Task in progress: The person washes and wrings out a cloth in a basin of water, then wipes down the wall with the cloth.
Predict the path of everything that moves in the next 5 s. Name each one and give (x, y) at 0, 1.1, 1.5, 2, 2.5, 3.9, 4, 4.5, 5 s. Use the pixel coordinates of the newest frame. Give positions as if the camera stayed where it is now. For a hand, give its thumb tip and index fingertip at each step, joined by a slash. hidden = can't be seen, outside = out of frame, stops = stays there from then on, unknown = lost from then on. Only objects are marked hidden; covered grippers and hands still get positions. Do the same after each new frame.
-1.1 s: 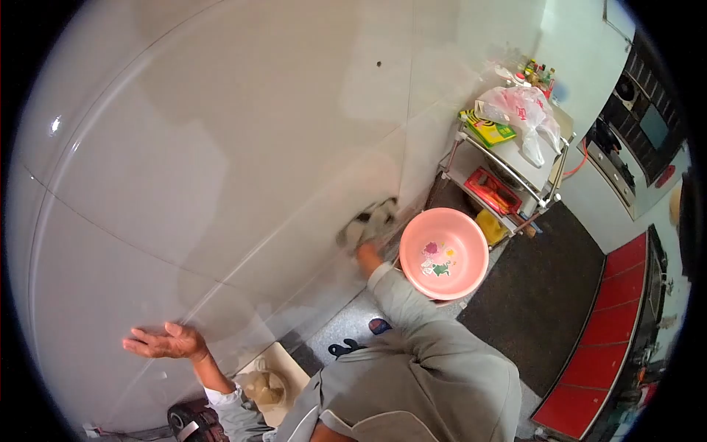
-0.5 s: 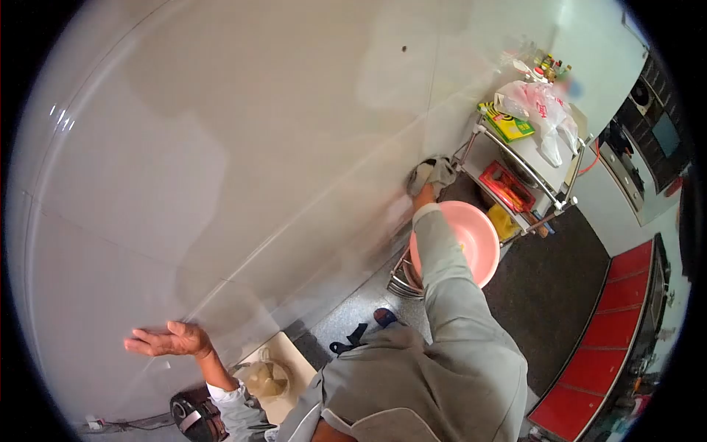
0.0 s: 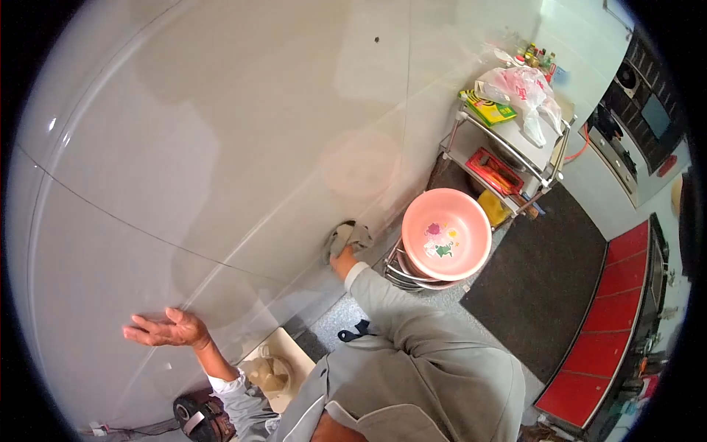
grey patterned cloth: (348, 238) (367, 192) (323, 147) (259, 45) (99, 61) hidden hidden hidden (42, 198)
right hand: (327, 256)/(338, 241) (330, 211)/(345, 194) (304, 160)/(330, 107) (201, 90)/outside unknown

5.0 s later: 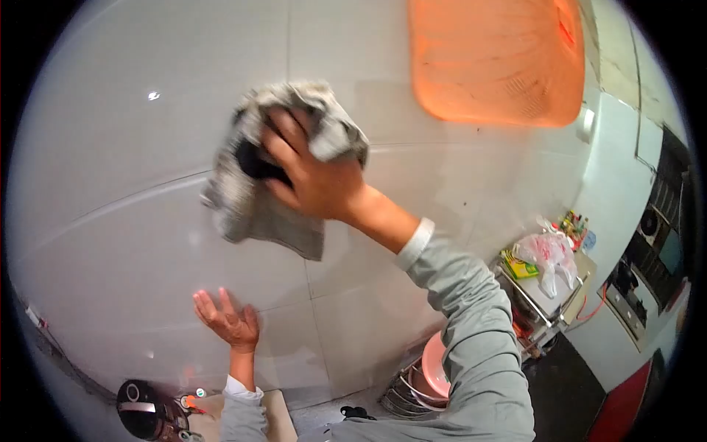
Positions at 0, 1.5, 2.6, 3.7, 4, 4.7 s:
grey patterned cloth: (285, 164) (513, 160) (504, 179) (467, 267) (438, 299) (427, 330)
right hand: (273, 183)/(267, 132) (502, 151)/(523, 140) (489, 175)/(511, 161) (458, 265)/(467, 259) (437, 302)/(428, 299) (406, 338)/(414, 330)

